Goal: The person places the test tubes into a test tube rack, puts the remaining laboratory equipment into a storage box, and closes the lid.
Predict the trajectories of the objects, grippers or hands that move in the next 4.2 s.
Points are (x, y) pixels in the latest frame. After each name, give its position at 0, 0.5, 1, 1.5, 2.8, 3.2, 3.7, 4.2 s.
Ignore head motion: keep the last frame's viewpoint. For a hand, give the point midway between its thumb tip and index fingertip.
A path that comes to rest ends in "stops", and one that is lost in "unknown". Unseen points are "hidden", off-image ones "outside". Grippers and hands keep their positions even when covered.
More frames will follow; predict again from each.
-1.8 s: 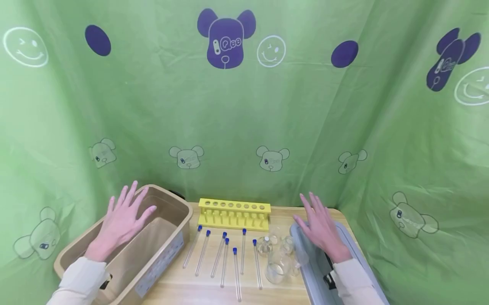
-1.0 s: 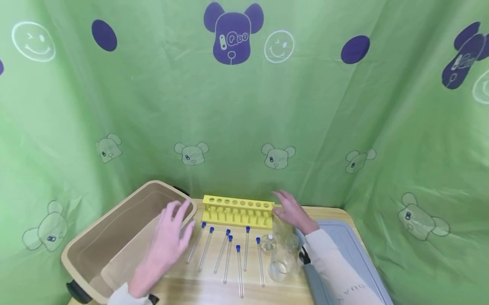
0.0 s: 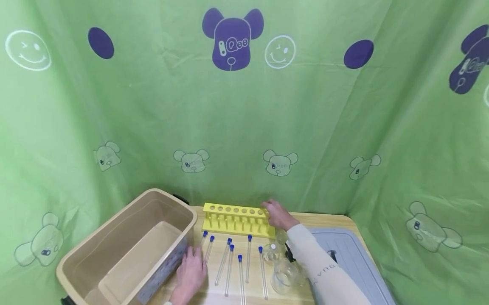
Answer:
yellow test tube rack: (238, 220) (239, 221) (239, 221) (239, 213) (254, 222) (255, 243) (242, 273) (234, 303)
blue-capped test tube: (201, 245) (202, 242) (201, 244) (204, 254) (197, 244) (179, 238) (173, 235) (170, 255)
left hand: (216, 250) (215, 249) (212, 251) (213, 250) (212, 230) (193, 221) (180, 220) (175, 235)
right hand: (277, 212) (277, 214) (275, 213) (277, 207) (302, 216) (306, 234) (296, 261) (288, 287)

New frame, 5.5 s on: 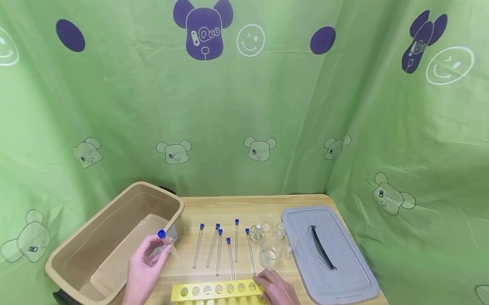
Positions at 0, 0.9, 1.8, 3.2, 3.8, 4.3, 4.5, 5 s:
yellow test tube rack: (219, 296) (221, 277) (225, 261) (225, 257) stops
blue-capped test tube: (170, 247) (177, 243) (185, 236) (191, 241) (192, 245) (192, 248) stops
blue-capped test tube: (198, 247) (197, 241) (201, 232) stops
blue-capped test tube: (212, 247) (211, 240) (215, 231) stops
blue-capped test tube: (219, 252) (218, 245) (220, 234) stops
blue-capped test tube: (231, 262) (228, 244) (230, 233) stops
blue-capped test tube: (236, 241) (236, 241) (239, 232) stops
blue-capped test tube: (251, 252) (247, 242) (248, 232) stops
left hand: (182, 242) (190, 240) (197, 230) (204, 236) (205, 240) (206, 241) (205, 242) (200, 240)
right hand: (266, 284) (266, 264) (268, 249) (267, 245) stops

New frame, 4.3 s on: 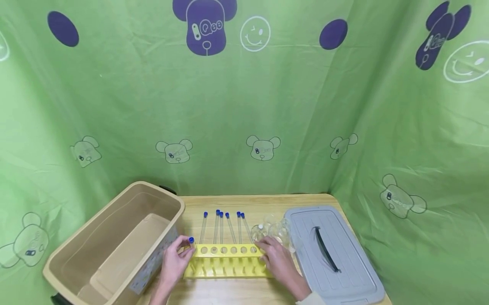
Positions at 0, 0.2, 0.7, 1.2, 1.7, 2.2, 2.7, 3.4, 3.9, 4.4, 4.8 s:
blue-capped test tube: (202, 233) (202, 233) (202, 233) (202, 233) (202, 233) (202, 233) (202, 233) (203, 230) (204, 230) (202, 225) (200, 221)
left hand: (207, 244) (207, 244) (201, 243) (208, 225) (214, 215) (214, 216) (217, 215) (218, 218) (215, 219) unknown

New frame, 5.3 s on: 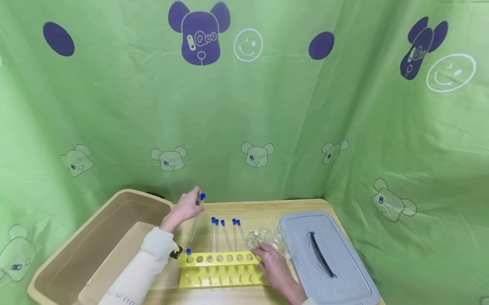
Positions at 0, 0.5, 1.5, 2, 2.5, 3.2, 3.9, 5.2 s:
blue-capped test tube: (196, 218) (201, 216) (200, 243) (199, 247) (199, 249) (199, 252) (199, 255) (200, 260)
left hand: (215, 203) (217, 200) (214, 233) (211, 238) (213, 238) (214, 241) (213, 244) (217, 246)

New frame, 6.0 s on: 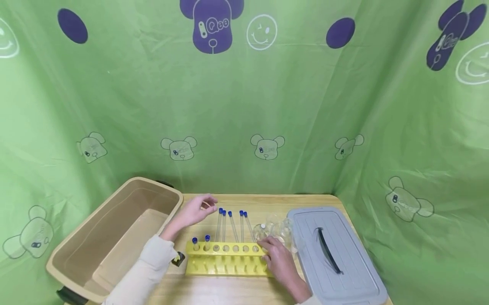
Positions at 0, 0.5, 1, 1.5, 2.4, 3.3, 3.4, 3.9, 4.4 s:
blue-capped test tube: (218, 229) (218, 229) (218, 229) (218, 229) (216, 226) (215, 207) (215, 204) (218, 196) (223, 202)
left hand: (230, 205) (234, 200) (233, 204) (230, 211) (230, 215) (231, 197) (230, 195) (234, 187) (238, 194)

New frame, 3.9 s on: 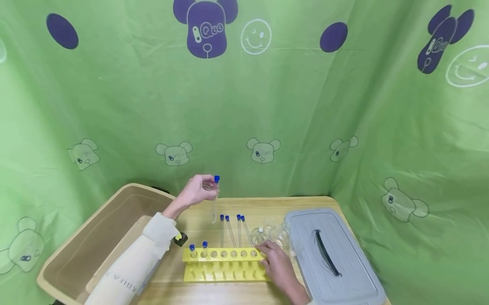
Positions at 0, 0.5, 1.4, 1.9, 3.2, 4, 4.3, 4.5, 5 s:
blue-capped test tube: (215, 201) (219, 207) (212, 233) (213, 241) (215, 246) (215, 252) (215, 253) stops
left hand: (230, 191) (235, 198) (226, 226) (227, 232) (229, 238) (228, 244) stops

